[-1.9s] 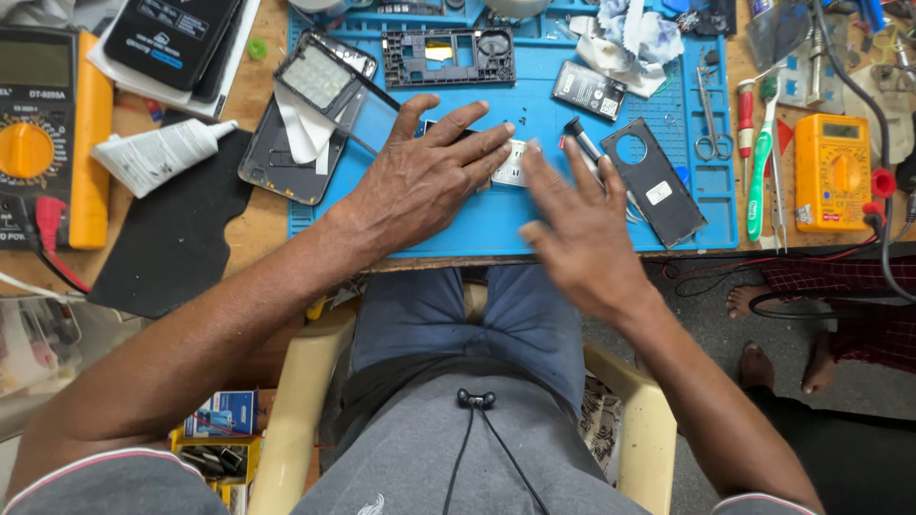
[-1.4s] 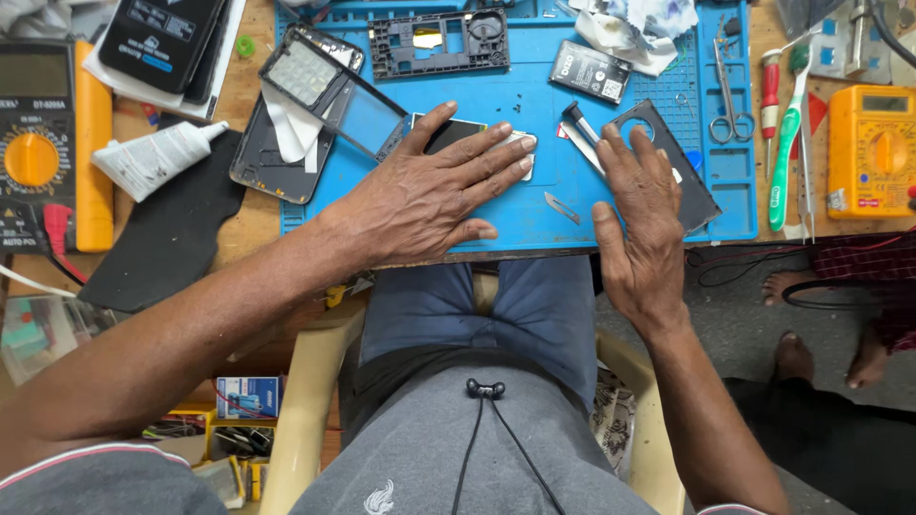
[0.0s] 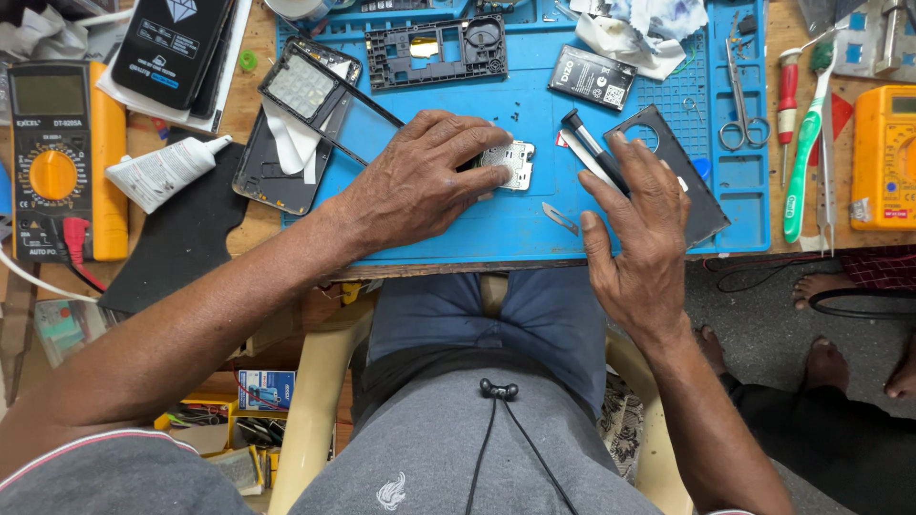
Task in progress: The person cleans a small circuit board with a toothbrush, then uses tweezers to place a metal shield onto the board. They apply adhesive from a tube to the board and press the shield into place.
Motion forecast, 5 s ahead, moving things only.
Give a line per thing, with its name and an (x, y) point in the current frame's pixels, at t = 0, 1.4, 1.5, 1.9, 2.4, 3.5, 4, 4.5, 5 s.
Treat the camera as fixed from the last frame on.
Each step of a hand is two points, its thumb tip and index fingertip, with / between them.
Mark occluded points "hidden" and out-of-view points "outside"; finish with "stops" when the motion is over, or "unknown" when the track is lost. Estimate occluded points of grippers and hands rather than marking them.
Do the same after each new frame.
white adhesive tube: (163, 172) (162, 134) (149, 140) (161, 123) (474, 316) (546, 323) (587, 312) (547, 319) (645, 282)
small white tube cap: (219, 143) (232, 139) (213, 127) (297, 206) (405, 308) (495, 312) hidden hidden hidden
left hand: (479, 192)/(501, 175) (234, 195)/(230, 146) (230, 185)/(219, 141) (160, 155)/(149, 124) (443, 352)/(440, 289) (489, 322)/(504, 298) (527, 345)/(537, 328) (494, 309)/(481, 286) (535, 206)/(540, 182)
right hand: (588, 216)/(585, 179) (494, 293)/(489, 250) (497, 289)/(492, 247) (505, 296)/(495, 261) (478, 334)/(499, 274) (562, 334)/(564, 302) (615, 305)/(638, 243) (569, 338)/(578, 296) (657, 308)/(691, 285)

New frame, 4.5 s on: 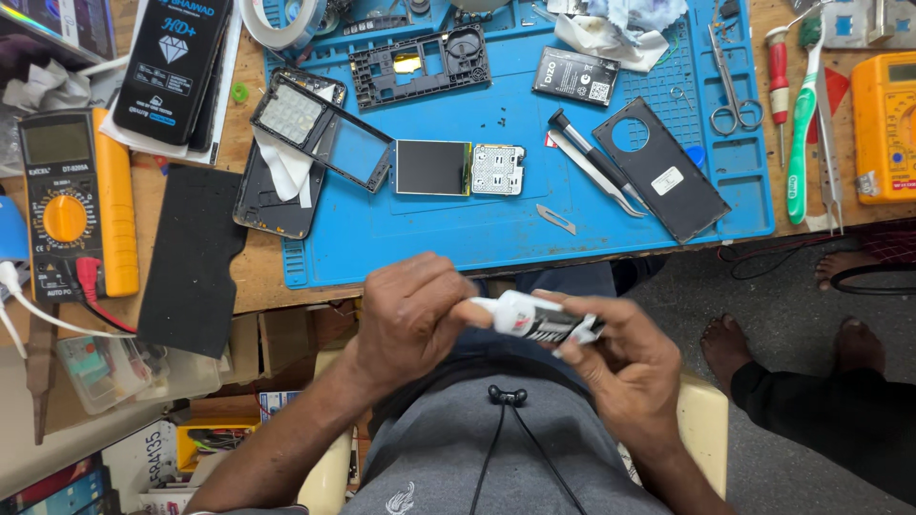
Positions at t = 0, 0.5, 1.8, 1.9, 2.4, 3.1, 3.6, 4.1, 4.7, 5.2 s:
white adhesive tube: (544, 322) (641, 278) (650, 255) (643, 247) (618, 206) (577, 186) (565, 189) (554, 187) (562, 188) (574, 188)
left hand: (489, 316)/(473, 293) (512, 210)/(515, 185) (482, 162)/(521, 163) (481, 162)/(525, 161) (480, 164)/(535, 167) (475, 168)/(506, 161) stops
right hand: (567, 340)/(573, 296) (653, 303)/(686, 276) (653, 279)/(689, 254) (646, 273)/(683, 246) (617, 231)/(647, 204) (576, 196)/(588, 168) (562, 199)/(573, 171) (553, 197)/(563, 171) (560, 195)/(569, 170) (571, 195)/(583, 173)

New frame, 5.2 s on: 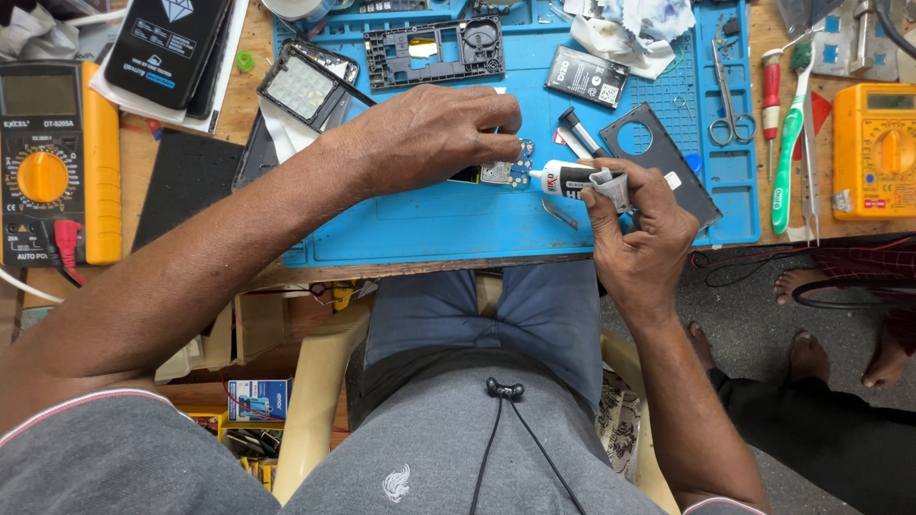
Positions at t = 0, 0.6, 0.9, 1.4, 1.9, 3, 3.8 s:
white adhesive tube: (584, 183) (599, 162) (625, 170) (612, 168) (597, 167) (578, 162) (592, 157)
right hand: (580, 190)/(594, 169) (605, 167)/(623, 144) (637, 170)/(654, 151) (887, 250)/(910, 239) (608, 171)/(621, 150) (579, 167)/(592, 145) (597, 163)/(612, 142)

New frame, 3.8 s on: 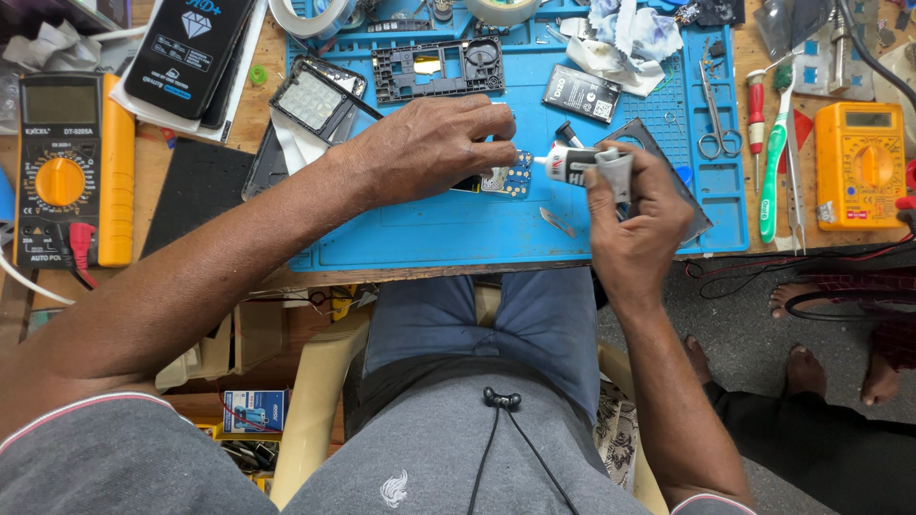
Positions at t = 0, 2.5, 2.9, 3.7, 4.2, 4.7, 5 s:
white adhesive tube: (588, 167) hidden hidden (873, 371) (846, 330) (675, 204) (668, 198)
thin silver-white shield sheet: (495, 177) (509, 172) stops
left hand: (487, 166)/(517, 156) (485, 174)/(524, 174) (483, 177)/(523, 177) (481, 189)/(512, 190) (498, 170)/(524, 151) (511, 176)/(534, 151) (509, 175)/(524, 152)

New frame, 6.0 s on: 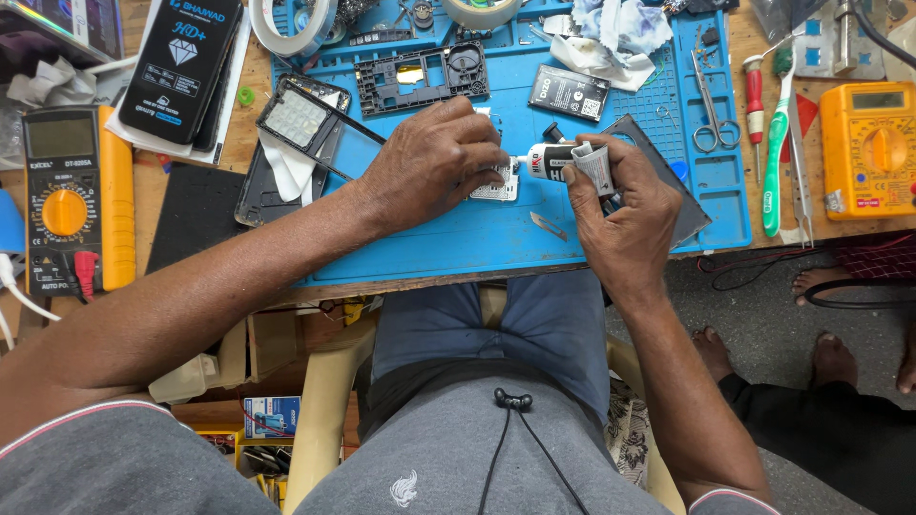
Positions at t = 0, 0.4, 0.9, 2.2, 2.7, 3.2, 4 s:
white adhesive tube: (568, 163) (572, 161) (567, 162) (816, 224) (765, 258) (395, 274) (293, 328)
left hand: (498, 184)/(502, 159) (498, 184)/(504, 159) (498, 186)/(502, 161) (499, 185)/(501, 148) (465, 159)/(462, 123) (396, 280)/(428, 225) (286, 335)/(320, 294)
right hand: (568, 167)/(583, 143) (572, 166)/(586, 141) (569, 167)/(581, 142) (857, 251)/(842, 223) (796, 284)/(776, 257) (544, 238)/(547, 224) (572, 121)/(564, 105)

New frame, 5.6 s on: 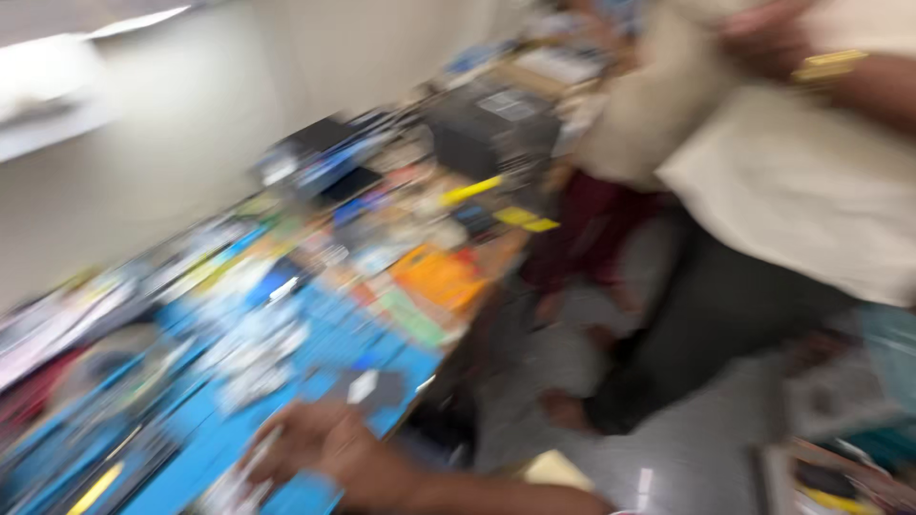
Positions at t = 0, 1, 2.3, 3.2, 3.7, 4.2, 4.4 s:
small white tube cap: hidden (257, 463) (272, 470) outside outside stops
right hand: (281, 458)/(262, 442) (249, 477)/(243, 463) (263, 500)/(242, 489) (227, 495)/(223, 486) (309, 391)/(295, 382) (334, 386)/(329, 376) (317, 459)/(312, 447)

